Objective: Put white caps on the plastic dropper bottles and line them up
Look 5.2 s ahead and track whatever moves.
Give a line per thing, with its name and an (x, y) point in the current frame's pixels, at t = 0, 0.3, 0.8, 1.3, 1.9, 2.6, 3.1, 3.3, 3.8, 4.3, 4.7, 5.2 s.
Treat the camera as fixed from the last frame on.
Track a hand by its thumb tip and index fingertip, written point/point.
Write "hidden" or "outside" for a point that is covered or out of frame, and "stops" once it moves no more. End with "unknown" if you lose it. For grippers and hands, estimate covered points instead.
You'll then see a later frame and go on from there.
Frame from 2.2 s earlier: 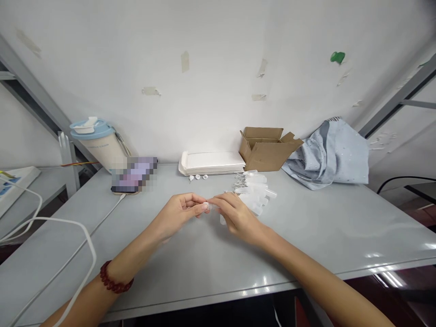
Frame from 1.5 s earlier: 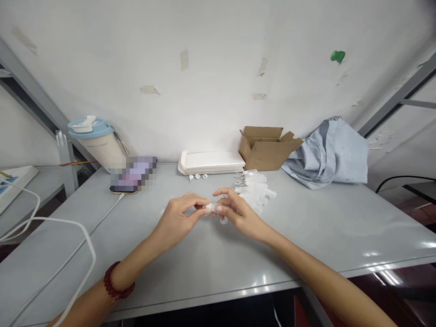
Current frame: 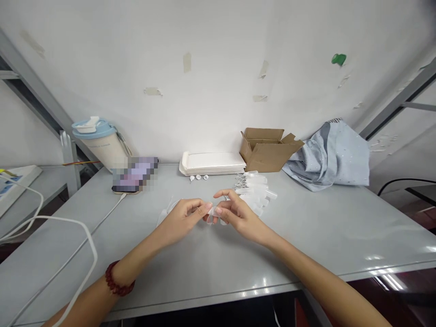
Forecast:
left hand: (212, 204)/(210, 222) (215, 210)/(218, 222) (213, 208)/(211, 224) (208, 200)/(207, 216) (213, 210)/(218, 212) (208, 199)/(207, 217) (212, 205)/(209, 222) (212, 204)/(212, 219) (210, 205)/(208, 224) stops
right hand: (217, 208)/(214, 200) (218, 207)/(215, 201) (218, 204)/(217, 198) (217, 208)/(210, 204) (219, 204)/(213, 204) (217, 211)/(213, 204) (219, 202)/(220, 213) (221, 199)/(221, 212) (220, 203)/(213, 208) (221, 198)/(222, 213) (220, 202)/(215, 209) (221, 198)/(219, 212)

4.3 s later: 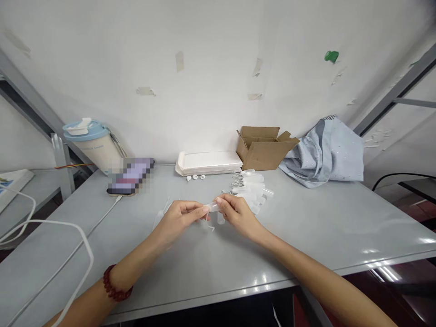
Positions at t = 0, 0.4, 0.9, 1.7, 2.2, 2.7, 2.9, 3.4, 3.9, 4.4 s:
translucent plastic dropper bottle: (214, 207) (209, 208) (213, 208) (213, 197) (225, 197) hidden hidden hidden hidden (223, 218)
small white bottle cap: (206, 208) (204, 208) (206, 210) (207, 199) hidden hidden hidden hidden hidden hidden
small white bottle cap: (189, 178) (189, 178) (189, 178) (189, 178) (189, 178) (188, 179) (187, 179) (186, 180) (187, 187) (181, 182)
left hand: (209, 207)/(208, 221) (206, 204)/(208, 221) (209, 208)/(208, 223) (206, 201)/(199, 218) (182, 189)/(185, 188) (180, 185)/(193, 179) (183, 184)/(195, 179) (186, 187)/(192, 181) (191, 185)/(186, 184) (187, 183)/(185, 180)
right hand: (217, 197)/(218, 212) (216, 201)/(211, 208) (217, 198)/(215, 211) (221, 196)/(217, 194) (227, 198)/(229, 200) (226, 210)/(225, 207) (221, 213)/(224, 209) (217, 213)/(220, 213) (207, 220)/(213, 222) (177, 221)/(184, 222)

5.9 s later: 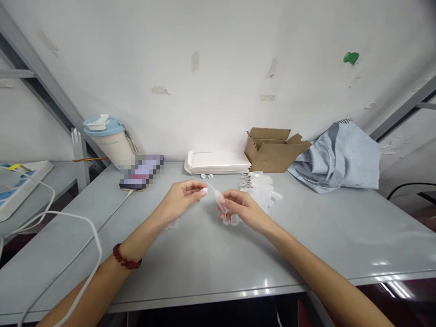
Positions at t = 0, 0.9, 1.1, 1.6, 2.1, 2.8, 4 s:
small white bottle cap: (204, 190) (216, 198) (217, 200) (218, 200) (219, 205) (219, 209) (220, 203)
left hand: (208, 192)/(207, 187) (218, 199)/(217, 201) (216, 202)/(218, 203) (220, 200)/(218, 212) (221, 208)/(222, 208) (216, 207)/(223, 214) (219, 202)/(216, 217)
right hand: (221, 198)/(220, 205) (227, 191)/(224, 197) (228, 190)/(224, 198) (230, 189)/(226, 197) (229, 189)/(226, 201) (226, 193)/(234, 207) (227, 194)/(228, 202)

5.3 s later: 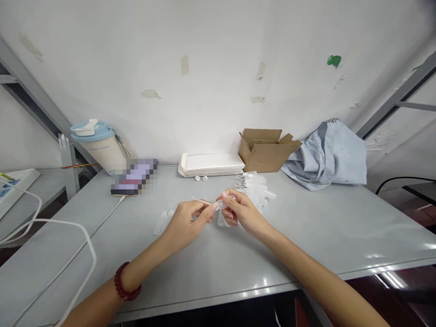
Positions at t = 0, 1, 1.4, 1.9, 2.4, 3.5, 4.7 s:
translucent plastic dropper bottle: (222, 204) (220, 206) (218, 202) (218, 207) (223, 209) (218, 208) (247, 182)
small white bottle cap: (215, 206) (212, 206) (211, 203) (212, 208) (216, 211) (212, 208) (239, 179)
left hand: (216, 207)/(216, 220) (211, 209)/(214, 212) (212, 204)/(214, 219) (213, 206)/(205, 226) (213, 216)/(211, 218) (213, 205)/(205, 226) (203, 201)/(205, 200)
right hand: (222, 193)/(222, 204) (220, 198)/(222, 210) (220, 200)/(217, 205) (220, 201)/(219, 210) (219, 199)/(235, 210) (217, 204)/(216, 214) (240, 180)/(238, 177)

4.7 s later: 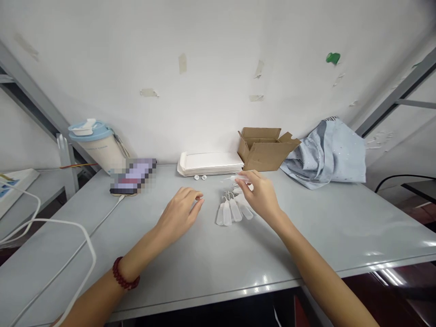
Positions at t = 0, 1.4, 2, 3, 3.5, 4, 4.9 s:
translucent plastic dropper bottle: hidden hidden hidden (171, 220) (170, 220) (171, 220) (204, 203)
small white bottle cap: (196, 177) hidden hidden (180, 178) (177, 177) (177, 177) (195, 188)
left hand: (202, 200)/(204, 199) (204, 178)/(201, 182) (204, 183)/(203, 187) (185, 180)/(184, 177) (183, 178)/(182, 177) (184, 179)/(183, 177) (199, 188)/(204, 190)
right hand: (238, 179)/(237, 176) (240, 184)/(240, 185) (238, 185)/(237, 187) (173, 225)/(171, 216) (162, 237)/(172, 214) (168, 232)/(173, 213) (205, 216)/(199, 186)

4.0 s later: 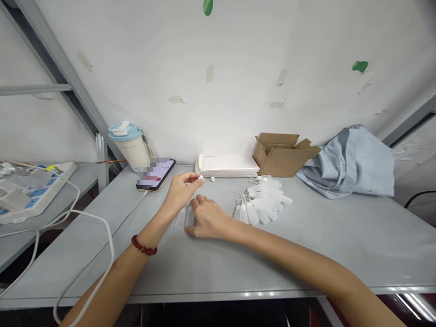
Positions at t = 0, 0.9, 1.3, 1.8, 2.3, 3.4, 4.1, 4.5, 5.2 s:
translucent plastic dropper bottle: (190, 217) (225, 203) (226, 203) (229, 205) (232, 207) (234, 208) (236, 207) (232, 197) (232, 200)
small white bottle cap: (201, 177) (218, 189) (218, 190) (222, 194) (224, 199) (227, 201) (227, 199) (224, 194) (224, 198)
left hand: (205, 179)/(203, 177) (221, 189)/(224, 191) (221, 191)/(223, 192) (225, 194)/(224, 198) (226, 202)/(228, 200) (227, 198)/(229, 202) (227, 199)/(229, 200) (224, 193)/(223, 200) (227, 200)/(226, 205)
right hand: (188, 228)/(192, 211) (226, 215)/(220, 187) (232, 215)/(218, 189) (233, 215)/(218, 199) (230, 210)/(227, 205) (229, 198)/(232, 208) (232, 193)/(231, 206) (231, 197)/(227, 198) (234, 191)/(242, 207)

